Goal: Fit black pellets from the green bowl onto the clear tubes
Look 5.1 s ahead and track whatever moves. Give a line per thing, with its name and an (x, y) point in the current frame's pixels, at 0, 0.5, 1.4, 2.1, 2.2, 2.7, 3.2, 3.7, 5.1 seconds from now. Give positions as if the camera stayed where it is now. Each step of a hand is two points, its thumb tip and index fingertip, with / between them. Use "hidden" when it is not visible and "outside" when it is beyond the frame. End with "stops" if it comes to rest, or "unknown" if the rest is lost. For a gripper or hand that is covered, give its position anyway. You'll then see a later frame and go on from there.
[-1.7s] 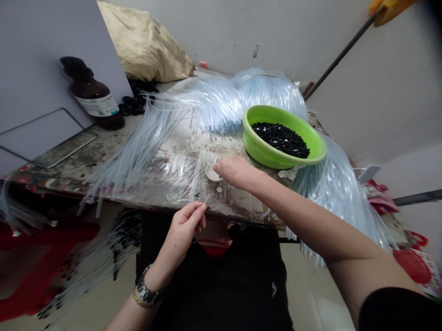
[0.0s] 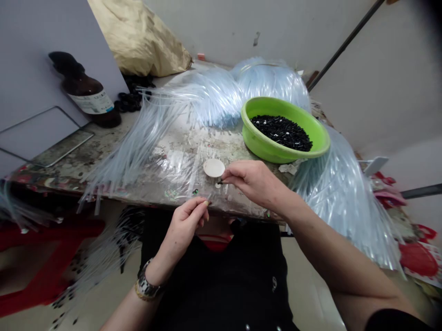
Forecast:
clear plastic tube: (209, 200) (219, 205) (221, 211) (224, 215) (225, 217) (227, 215) (228, 222) (229, 225) (230, 221)
small black pellet: (220, 182) (226, 203) (227, 209) (229, 214) (229, 215) (231, 214) (232, 222) (233, 225) (233, 219)
left hand: (208, 203)/(211, 208) (215, 210)/(219, 209) (217, 216)/(223, 216) (219, 219)/(223, 224) (219, 220)/(223, 225) (224, 218)/(228, 224) (226, 223)/(231, 230) (228, 224)/(234, 233) (228, 223)/(232, 235)
right hand: (225, 179)/(223, 183) (234, 198)/(230, 205) (234, 205)/(232, 213) (237, 209)/(236, 218) (237, 211)/(236, 219) (238, 210)/(239, 218) (236, 217)/(238, 224) stops

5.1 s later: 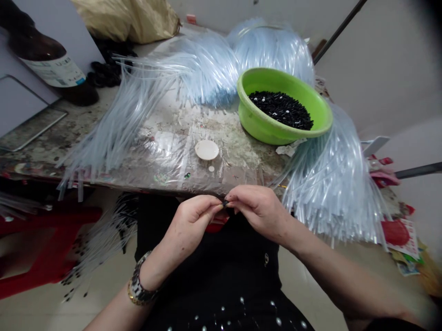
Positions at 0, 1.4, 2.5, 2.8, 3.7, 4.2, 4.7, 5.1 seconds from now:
clear plastic tube: (222, 204) (225, 206) (224, 198) (201, 172) outside (420, 124) (348, 132) hidden
small black pellet: (225, 202) (228, 203) (229, 197) (201, 164) (430, 45) (407, 53) hidden hidden
left hand: (220, 206)/(224, 218) (224, 208)/(227, 219) (224, 201)/(224, 212) (209, 176)/(211, 176) (233, 190)/(227, 184) (228, 199)/(221, 192) unknown
right hand: (230, 201)/(229, 210) (232, 204)/(232, 209) (234, 201)/(230, 198) (223, 213)/(217, 204) outside/(441, 187) (421, 106)/(414, 112) (348, 120)/(348, 124) (374, 112)/(363, 110)

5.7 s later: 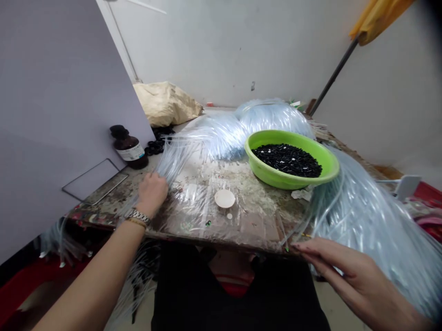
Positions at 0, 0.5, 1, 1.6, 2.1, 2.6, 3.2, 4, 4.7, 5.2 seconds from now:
clear plastic tube: hidden (152, 178) (173, 238) (201, 274) (233, 242) (227, 243) (232, 246) (230, 247) (237, 236) (184, 290)
small black pellet: hidden hidden hidden hidden hidden hidden hidden hidden (255, 224) (244, 241)
left hand: (167, 183)/(165, 187) (153, 171)/(152, 175) (165, 231)/(159, 233) (217, 326)/outside (231, 250)/(234, 259) (228, 251)/(230, 249) (235, 258)/(235, 258) (236, 257)/(233, 258) (238, 239)/(235, 245) (245, 242)/(243, 253)
right hand: (309, 257)/(295, 250) (293, 271)/(280, 269) (233, 272)/(223, 241) (239, 254)/(240, 261) (253, 228)/(250, 230) (293, 166)/(290, 164) (288, 171)/(289, 167) (294, 159)/(291, 158) (258, 226)/(256, 226) (247, 243)/(247, 247)

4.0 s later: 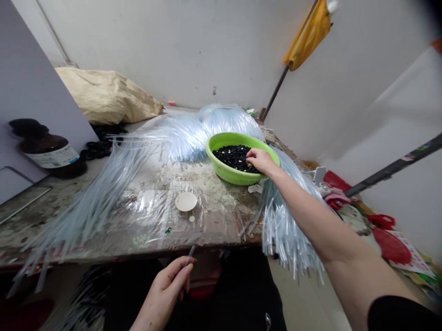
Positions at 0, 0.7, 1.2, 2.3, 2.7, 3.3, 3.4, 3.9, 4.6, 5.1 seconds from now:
clear plastic tube: (191, 253) (197, 240) (129, 321) (134, 306) (133, 305) (137, 309) (137, 307) (132, 309) (129, 308) (122, 312)
small black pellet: hidden (212, 224) (203, 243) (197, 241) (197, 241) (198, 239) (198, 239) (195, 237) (193, 232) (197, 213)
left hand: (196, 263)/(196, 264) (197, 243)/(195, 250) (203, 245)/(202, 256) (201, 236)/(199, 243) (200, 231)/(197, 235) (197, 234)/(196, 239) (197, 235)/(196, 239) (193, 233)/(191, 237) (190, 231)/(188, 235) (183, 230)/(188, 234)
right hand: (248, 160)/(246, 159) (216, 225)/(213, 227) (206, 245)/(206, 248) (204, 238)/(201, 245) (203, 237)/(200, 240) (203, 242)/(199, 245) (203, 241)/(199, 245) (200, 237)/(198, 243) (196, 232)/(194, 237) (201, 212)/(200, 216)

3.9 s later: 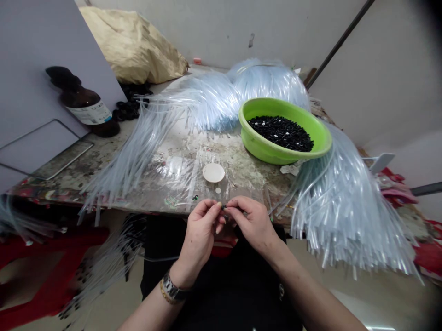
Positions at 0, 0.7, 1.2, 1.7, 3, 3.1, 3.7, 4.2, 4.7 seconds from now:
clear plastic tube: (167, 258) (165, 257) (159, 258) (154, 259) (152, 261) (152, 261) (164, 256) stops
small black pellet: (223, 208) (220, 202) (226, 185) (223, 172) (216, 177) (215, 180) (227, 201) (229, 205) (230, 207)
left hand: (223, 204)/(219, 207) (219, 201)/(216, 205) (211, 199)/(215, 203) (211, 204)/(213, 206) (209, 205)/(212, 209) (208, 204)/(212, 208) (218, 213)/(221, 216) (221, 215)/(225, 216) (221, 217)/(225, 217)
right hand: (228, 209)/(226, 214) (224, 203)/(222, 207) (230, 184)/(229, 188) (228, 169)/(228, 173) (220, 176)/(221, 179) (219, 178)/(220, 182) (233, 201)/(233, 206) (234, 204)/(234, 209) (237, 206)/(236, 214)

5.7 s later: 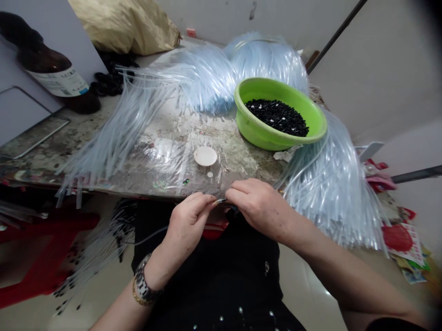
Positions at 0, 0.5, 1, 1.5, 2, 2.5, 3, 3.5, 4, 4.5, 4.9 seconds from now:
clear plastic tube: (157, 233) (156, 237) (158, 236) (158, 238) (160, 237) (166, 239) (158, 241) (156, 254) (157, 259) (161, 254) (159, 251)
small black pellet: (224, 200) (223, 202) (224, 203) (226, 201) (226, 204) (230, 212) (229, 202) (237, 212) (243, 216) (244, 210) (243, 202)
left hand: (215, 203)/(220, 205) (216, 205)/(222, 210) (217, 205)/(222, 211) (221, 206)/(227, 210) (222, 208)/(227, 211) (227, 212)/(232, 218) (225, 207)/(230, 213) (235, 213)/(232, 226) (242, 218)/(240, 231) (243, 210)/(238, 225) (242, 206)/(238, 217)
right hand: (230, 198)/(233, 208) (231, 201)/(232, 210) (230, 202)/(231, 211) (232, 200)/(233, 207) (237, 203)/(234, 213) (231, 204)/(230, 214) (238, 201)/(231, 202) (244, 209)/(240, 214) (249, 214)/(247, 222) (249, 208)/(247, 216) (250, 200)/(246, 207)

